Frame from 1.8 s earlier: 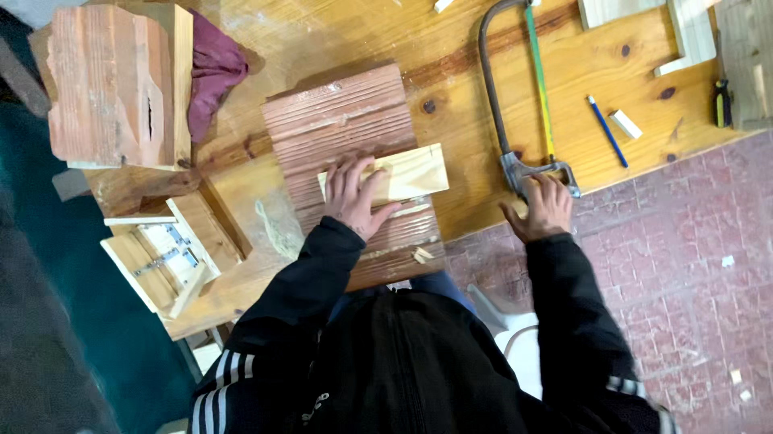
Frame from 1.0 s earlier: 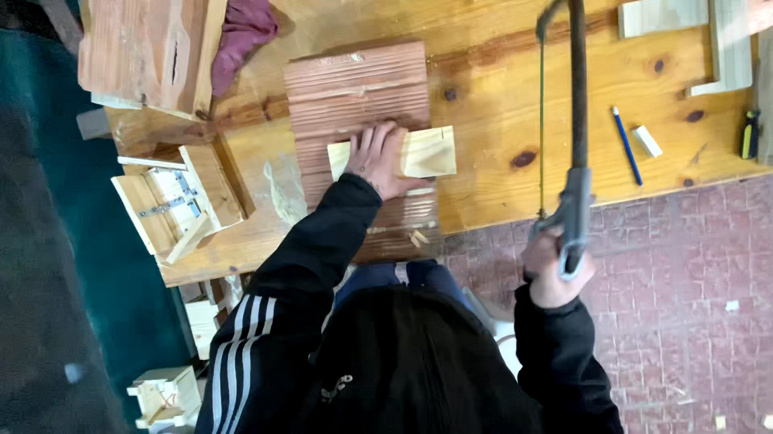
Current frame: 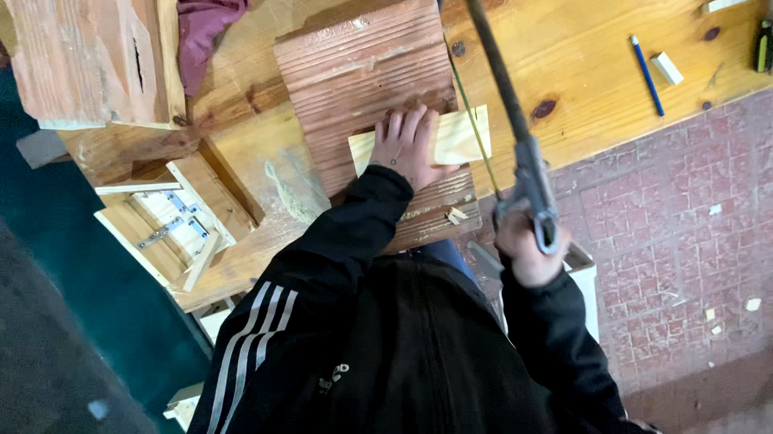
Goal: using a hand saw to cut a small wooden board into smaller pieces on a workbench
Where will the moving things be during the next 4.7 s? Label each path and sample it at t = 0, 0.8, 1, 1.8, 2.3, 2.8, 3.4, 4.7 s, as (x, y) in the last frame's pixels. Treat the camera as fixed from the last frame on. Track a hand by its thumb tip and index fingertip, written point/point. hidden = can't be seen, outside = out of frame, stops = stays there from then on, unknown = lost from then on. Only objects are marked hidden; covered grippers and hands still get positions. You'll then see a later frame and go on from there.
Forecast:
metal hacksaw: (510, 108) (508, 130) (511, 76) (512, 91) (494, 69) (508, 91) (505, 94) (517, 131)
right hand: (547, 218)/(547, 220) (515, 240)/(510, 265) (503, 219)/(499, 245) (516, 210)/(519, 220) (500, 179)/(495, 188) (520, 203)/(520, 220) (518, 186)/(517, 193) (553, 283)/(558, 303)

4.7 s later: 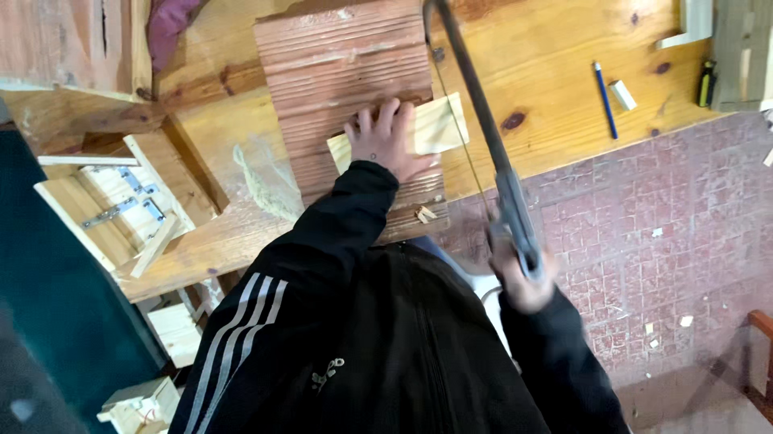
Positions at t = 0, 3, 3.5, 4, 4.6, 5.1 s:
metal hacksaw: (489, 133) (489, 126) (477, 79) (473, 73) (467, 48) (472, 74)
left hand: (435, 159)/(411, 108) (435, 152)/(410, 97) (438, 152)/(411, 96) (436, 162)/(419, 111) (437, 150)/(415, 96) (436, 147)/(415, 91)
right hand: (513, 282)/(517, 301) (504, 225)/(512, 226) (495, 188)/(494, 188) (464, 166)/(471, 187) (465, 147)/(477, 161) (466, 194)/(466, 201)

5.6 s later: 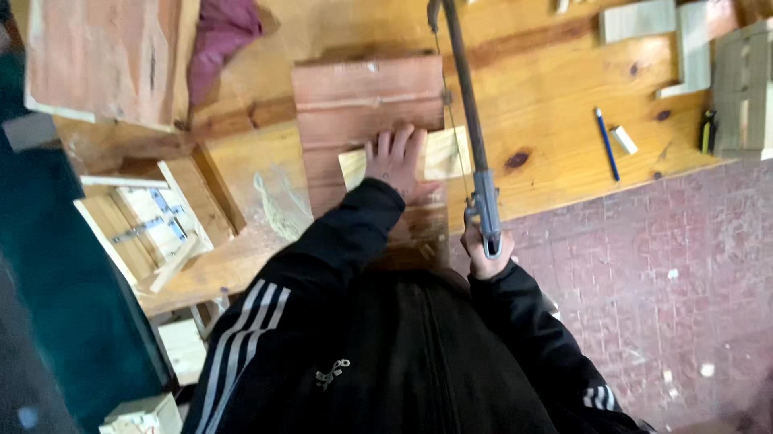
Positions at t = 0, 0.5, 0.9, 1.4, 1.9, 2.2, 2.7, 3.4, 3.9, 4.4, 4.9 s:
metal hacksaw: (472, 121) (469, 79) (489, 153) (486, 97) (471, 87) (515, 190) (505, 168) (473, 103) (478, 104) (479, 91) (474, 73)
small pale wooden board: (405, 159) (400, 123) (405, 136) (418, 147) (403, 135) stops
left hand: (438, 183)/(422, 133) (440, 153)/(417, 98) (440, 157)/(421, 105) (454, 171)/(437, 123) (443, 156)/(416, 105) (441, 157)/(415, 108) (441, 153)/(413, 106) (441, 157)/(416, 113) stops
right hand: (471, 229)/(471, 248) (469, 192)/(470, 213) (510, 250)/(504, 247) (472, 186)/(473, 207) (477, 181)/(487, 193) (519, 294)/(515, 293) (507, 262)/(508, 269) (472, 217)/(489, 211) (472, 214)/(478, 206) (478, 199)/(483, 213) (486, 183)/(488, 192)

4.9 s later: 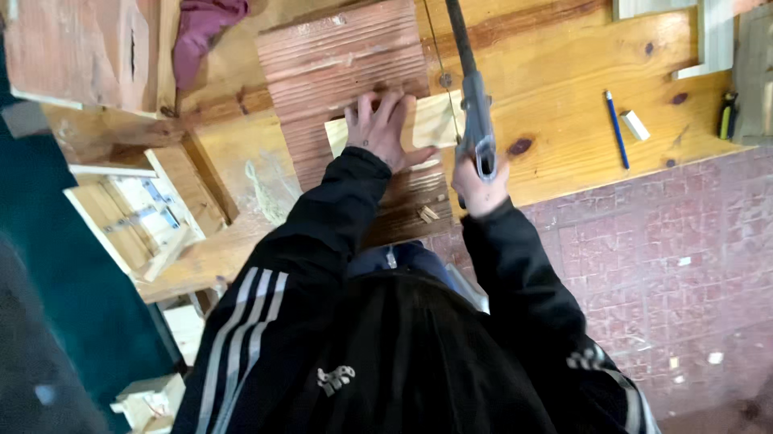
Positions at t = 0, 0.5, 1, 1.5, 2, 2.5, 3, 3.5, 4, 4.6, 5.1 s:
metal hacksaw: (466, 60) (465, 68) (466, 77) (472, 77) (466, 65) (456, 69) (486, 118) (458, 67) (471, 67) (495, 103) (528, 121)
small pale wooden board: (395, 128) (393, 131) (391, 135) (402, 142) (398, 131) (392, 117) (405, 133) (396, 135) (401, 142) (423, 164) (423, 172)
left hand: (432, 153)/(406, 105) (430, 152)/(407, 101) (432, 150)/(404, 102) (437, 177)/(418, 119) (441, 153)/(408, 104) (436, 139)/(403, 88) (443, 150)/(416, 99) (434, 153)/(407, 105) (442, 163)/(416, 114) (415, 160)/(410, 161) (438, 173)/(426, 180)
right hand: (479, 178)/(482, 188) (491, 186)/(494, 187) (478, 186)/(490, 181) (468, 182)/(477, 196) (471, 160)/(476, 177) (472, 182)/(475, 174) (479, 231)/(484, 252) (456, 174)/(471, 194) (467, 164)/(470, 183) (473, 217)/(486, 233) (516, 239)/(526, 246)

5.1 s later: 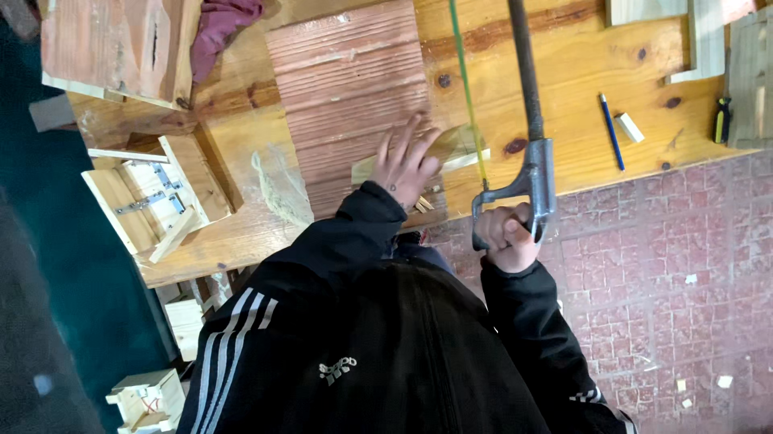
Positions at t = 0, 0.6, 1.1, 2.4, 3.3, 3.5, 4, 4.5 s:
metal hacksaw: (519, 108) (549, 132) (580, 132) (489, 111) (449, 80) (478, 148) (477, 135) (479, 139)
small pale wooden board: (420, 157) (412, 180) (421, 164) (396, 132) (395, 141) (397, 136) (396, 133) (396, 129)
left hand: (434, 159)/(423, 165) (417, 181)/(414, 186) (412, 173)/(416, 154) (438, 158)/(419, 102) (429, 172)/(414, 116) (427, 167)/(411, 113) (430, 162)/(411, 110) (429, 158)/(410, 105)
right hand: (507, 222)/(516, 229) (571, 227)/(566, 246) (577, 247)/(577, 255) (491, 226)/(504, 238) (469, 243)/(472, 261) (481, 259)/(484, 273) (482, 249)/(491, 261) (487, 226)/(489, 228)

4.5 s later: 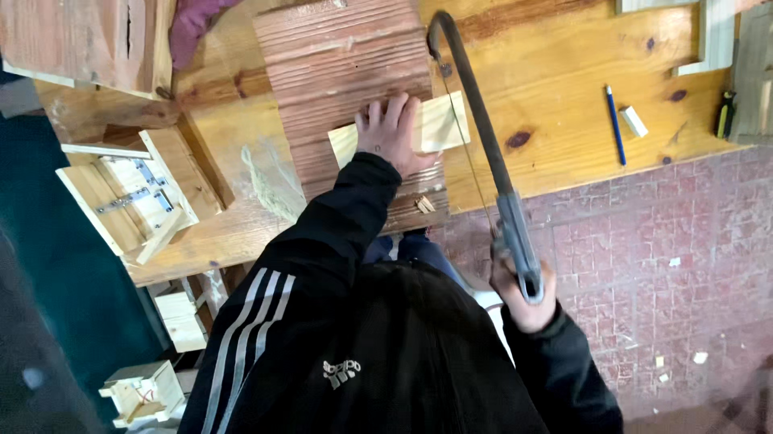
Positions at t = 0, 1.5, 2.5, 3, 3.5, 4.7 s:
metal hacksaw: (490, 147) (487, 134) (464, 92) (464, 75) (477, 68) (483, 130)
right hand: (497, 238)/(499, 240) (460, 223)/(473, 221) (465, 204)/(469, 215) (466, 205)/(468, 207) (485, 184)/(476, 182) (471, 244)/(467, 261)

